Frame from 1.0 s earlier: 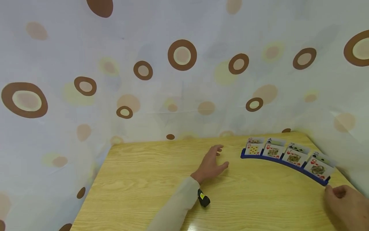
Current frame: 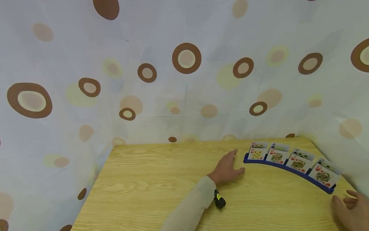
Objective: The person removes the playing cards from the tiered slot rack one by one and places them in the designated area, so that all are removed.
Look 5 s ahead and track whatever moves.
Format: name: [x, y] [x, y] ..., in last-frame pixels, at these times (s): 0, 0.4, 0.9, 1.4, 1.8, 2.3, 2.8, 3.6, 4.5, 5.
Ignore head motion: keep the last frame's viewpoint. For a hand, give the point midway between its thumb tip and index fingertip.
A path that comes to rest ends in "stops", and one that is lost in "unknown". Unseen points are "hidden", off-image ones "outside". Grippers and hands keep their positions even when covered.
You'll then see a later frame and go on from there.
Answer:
blue curved card rack: [288, 167] [288, 167] [288, 167] [289, 168] [286, 171] [278, 172] [266, 172] [244, 169] [225, 170] [219, 172]
queen of hearts card: [323, 176] [323, 176] [323, 176] [324, 177] [321, 179] [313, 179] [298, 176] [273, 172] [253, 170] [247, 171]
jack of hearts card: [298, 164] [298, 164] [298, 164] [298, 164] [295, 167] [288, 167] [274, 166] [252, 164] [233, 164] [226, 165]
king of hearts card: [277, 157] [277, 157] [277, 157] [277, 157] [273, 161] [267, 162] [254, 162] [233, 161] [215, 162] [209, 164]
ten of diamonds card: [257, 155] [257, 155] [257, 155] [257, 155] [253, 159] [248, 160] [235, 161] [215, 162] [198, 166] [191, 168]
left hand: [243, 157] [246, 159] [248, 160] [248, 160] [244, 161] [239, 162] [228, 164] [210, 166] [194, 171] [188, 173]
right hand: [343, 194] [336, 191] [334, 191] [333, 189] [329, 189] [323, 187] [307, 185] [281, 179] [262, 176] [256, 178]

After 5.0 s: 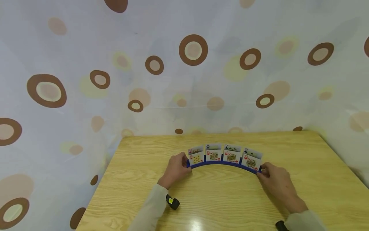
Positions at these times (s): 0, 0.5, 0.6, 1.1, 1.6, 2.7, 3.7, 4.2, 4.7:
blue curved card rack: [224, 163] [218, 163] [216, 164] stops
queen of hearts card: [251, 163] [245, 163] [244, 163] [243, 162] [242, 163] [242, 162] [229, 174] [225, 188] [224, 194]
jack of hearts card: [231, 157] [226, 158] [224, 158] stops
king of hearts card: [214, 156] [208, 158] [207, 157] stops
ten of diamonds card: [197, 159] [191, 161] [189, 161] stops
right hand: [260, 170] [254, 170] [253, 169] [252, 169] [254, 170] [252, 162] [240, 171] [235, 181] [233, 184]

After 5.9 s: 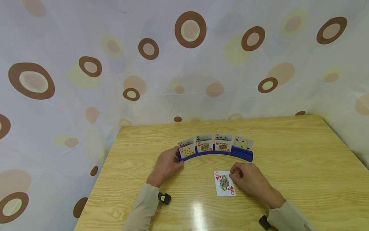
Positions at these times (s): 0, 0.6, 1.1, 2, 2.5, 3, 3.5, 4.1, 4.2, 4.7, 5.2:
jack of hearts card: [223, 146] [223, 146] [223, 146] [224, 150] [231, 157] [238, 166] [246, 173] [248, 183] [247, 185] [245, 185] [244, 188]
right hand: [233, 172] [235, 151] [231, 144] [234, 146] [242, 154] [248, 157] [254, 160] [254, 167] [253, 168] [248, 169] [247, 170]

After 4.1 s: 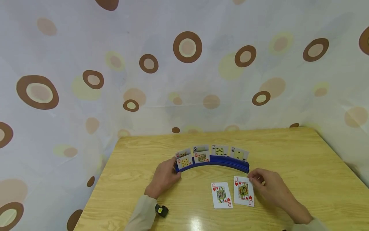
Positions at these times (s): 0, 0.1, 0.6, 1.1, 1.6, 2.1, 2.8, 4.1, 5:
right hand: [250, 177] [249, 178] [245, 179] [244, 180] [245, 179] [238, 171] [225, 160] [211, 154] [215, 156]

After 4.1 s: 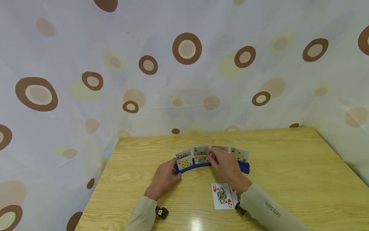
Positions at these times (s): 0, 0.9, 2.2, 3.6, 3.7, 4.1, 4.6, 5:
king of hearts card: [202, 159] [206, 160] [238, 169] [264, 190] [264, 193] stops
right hand: [211, 155] [215, 156] [247, 163] [266, 175] [265, 177] [265, 179] stops

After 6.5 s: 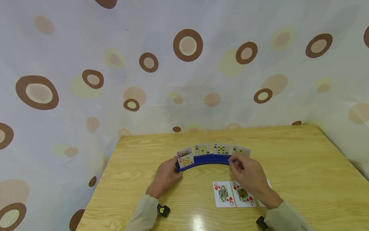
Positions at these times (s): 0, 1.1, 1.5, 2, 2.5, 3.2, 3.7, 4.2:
ten of diamonds card: [186, 161] [186, 161] [186, 161] [186, 161] [186, 161] [187, 162] [196, 161] [209, 164]
right hand: [232, 161] [205, 152] [199, 152] [198, 152] [197, 154] [198, 156] [207, 157] [221, 161]

